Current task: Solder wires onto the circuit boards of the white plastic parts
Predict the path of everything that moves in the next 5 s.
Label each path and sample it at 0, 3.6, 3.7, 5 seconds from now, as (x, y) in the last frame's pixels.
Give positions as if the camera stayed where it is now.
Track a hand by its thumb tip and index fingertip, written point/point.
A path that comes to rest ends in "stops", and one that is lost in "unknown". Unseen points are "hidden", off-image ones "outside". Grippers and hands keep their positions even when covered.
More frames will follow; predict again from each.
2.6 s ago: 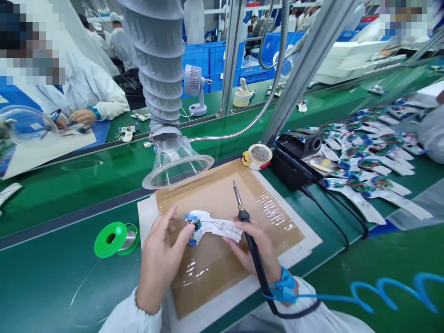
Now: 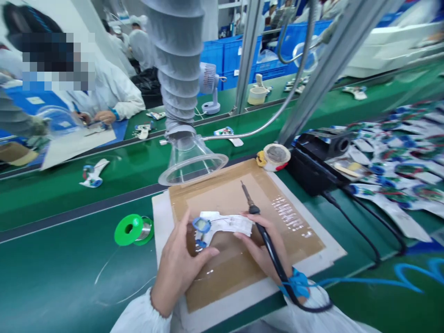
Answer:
black soldering iron: (259, 225) (243, 225) (242, 218) (257, 227)
white plastic part with circuit board and blue display: (216, 224) (206, 229) (207, 223) (207, 224)
thin solder wire: (101, 270) hidden (175, 267) (193, 210)
right hand: (238, 231)/(246, 215) (231, 227)/(227, 208) (233, 218)/(228, 203) (243, 221)/(241, 218)

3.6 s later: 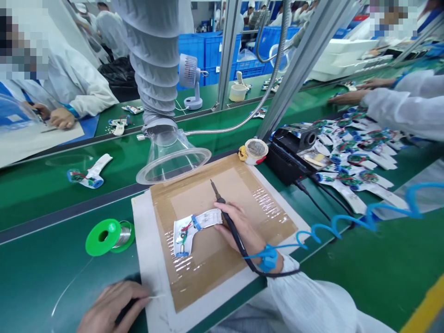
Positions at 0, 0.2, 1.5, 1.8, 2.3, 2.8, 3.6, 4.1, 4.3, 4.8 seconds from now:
black soldering iron: (228, 218) (228, 212) (241, 219) (240, 219) (239, 220) (241, 221) (242, 223) (242, 223) (245, 220) (247, 219)
white plastic part with circuit board and blue display: (193, 227) (193, 221) (193, 221) (193, 221) (193, 221) (193, 221) (193, 221) (193, 221) (193, 221) (203, 213)
thin solder wire: hidden (162, 270) (180, 206) (182, 205) (184, 204) (184, 203) (189, 202) (188, 202) (155, 198) (127, 266)
right hand: (218, 221)/(213, 203) (219, 213)/(213, 198) (229, 214)/(226, 212) (227, 215)/(224, 212) (226, 216)/(224, 213) (229, 217)/(227, 213) (229, 218)/(227, 216) (229, 219)/(228, 217) (234, 216)/(232, 211) (235, 215)/(232, 212)

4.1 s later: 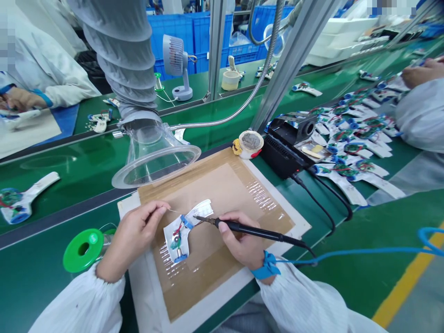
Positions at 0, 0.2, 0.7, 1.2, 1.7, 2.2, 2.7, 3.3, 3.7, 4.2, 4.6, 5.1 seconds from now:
black soldering iron: (236, 227) (239, 223) (241, 223) (228, 214) (226, 213) (222, 216) (218, 219) (221, 218) (209, 219) (209, 222) (229, 244) (218, 226)
white plastic part with circuit board and blue display: (184, 225) (184, 225) (194, 216) (193, 217) (192, 218) (190, 221) (188, 225) (187, 227) (180, 226) (176, 234) (173, 243) (180, 238)
thin solder wire: (173, 210) (134, 207) (83, 289) stops
left hand: (161, 208)/(164, 209) (132, 216)/(133, 204) (197, 221)/(194, 224) (191, 219)/(193, 222) (191, 218)/(192, 223) (192, 217)/(191, 223) (188, 213)/(187, 221) (191, 221)/(190, 224) (180, 221)/(178, 230) (174, 227)/(172, 233) (173, 230)/(172, 236) (184, 217)/(185, 222)
right hand: (222, 222)/(220, 220) (227, 219)/(225, 214) (228, 218)/(224, 216) (209, 211)/(211, 201) (207, 213)/(210, 203) (204, 216)/(205, 205) (200, 221)/(201, 209) (201, 219)/(202, 206) (197, 220)/(190, 205) (199, 221)/(190, 208) (219, 237)/(214, 231) (203, 230)/(198, 216)

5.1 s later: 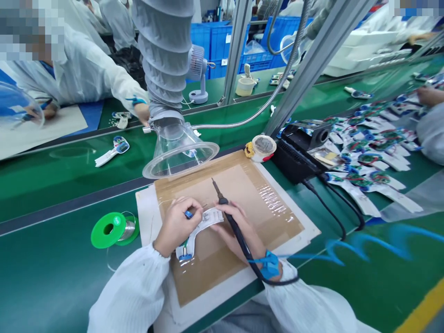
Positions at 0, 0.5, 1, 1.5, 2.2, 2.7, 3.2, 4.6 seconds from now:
black soldering iron: (232, 220) (233, 214) (258, 229) (251, 233) (254, 231) (258, 229) (253, 227) (251, 227)
right hand: (216, 222)/(214, 208) (220, 211)/(216, 197) (248, 222)/(243, 217) (239, 226)/(236, 223) (244, 225)/(241, 221) (252, 223)/(245, 218) (240, 221)/(240, 216) (239, 221)/(238, 218)

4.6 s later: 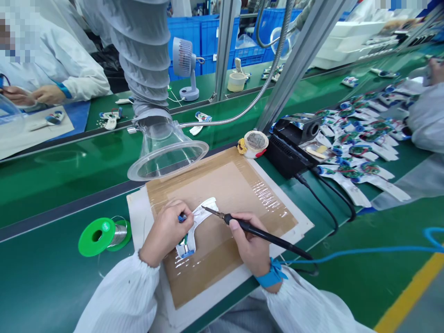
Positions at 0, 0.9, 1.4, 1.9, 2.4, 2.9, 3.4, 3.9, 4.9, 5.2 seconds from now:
black soldering iron: (243, 225) (218, 215) (219, 214) (223, 218) (225, 221) (222, 219) (217, 222) (218, 217) (225, 215) (225, 215)
left hand: (190, 214)/(189, 221) (193, 214)/(191, 216) (187, 220)/(182, 203) (183, 227)/(182, 216) (176, 238)/(177, 228) (180, 241)/(185, 234) (183, 242)/(191, 241) (184, 242)/(194, 241) (187, 240)/(196, 239) (187, 239)/(196, 239)
right hand: (231, 220)/(230, 216) (207, 216)/(201, 200) (208, 215)/(203, 199) (207, 225)/(207, 203) (207, 232)/(209, 210) (204, 227)/(204, 212) (200, 229)/(199, 212) (200, 230)/(200, 209) (203, 224)/(208, 206) (202, 226)/(209, 206)

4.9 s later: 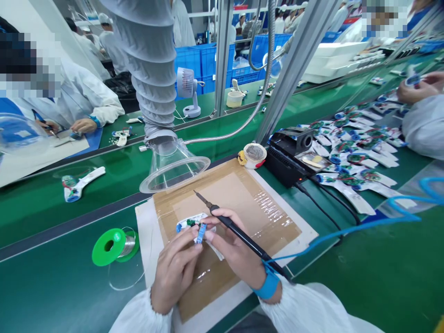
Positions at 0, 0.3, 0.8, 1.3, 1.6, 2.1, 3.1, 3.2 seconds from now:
black soldering iron: (228, 223) (228, 223) (227, 225) (222, 234) (220, 236) (224, 235) stops
white plastic part with circuit board and blue display: (199, 225) (199, 224) (209, 246) stops
left hand: (194, 249)/(201, 247) (193, 248)/(201, 247) (190, 244)/(193, 236) (198, 244)/(202, 234) (199, 244)/(204, 232) (203, 243)/(206, 232) (198, 236)/(200, 227) (198, 236)/(199, 227)
right hand: (208, 232)/(212, 215) (207, 234)/(213, 215) (210, 232)/(211, 216) (212, 235)/(202, 231) (212, 241)/(201, 232) (214, 233)/(207, 230) (216, 236)/(210, 233) (216, 237)/(210, 236)

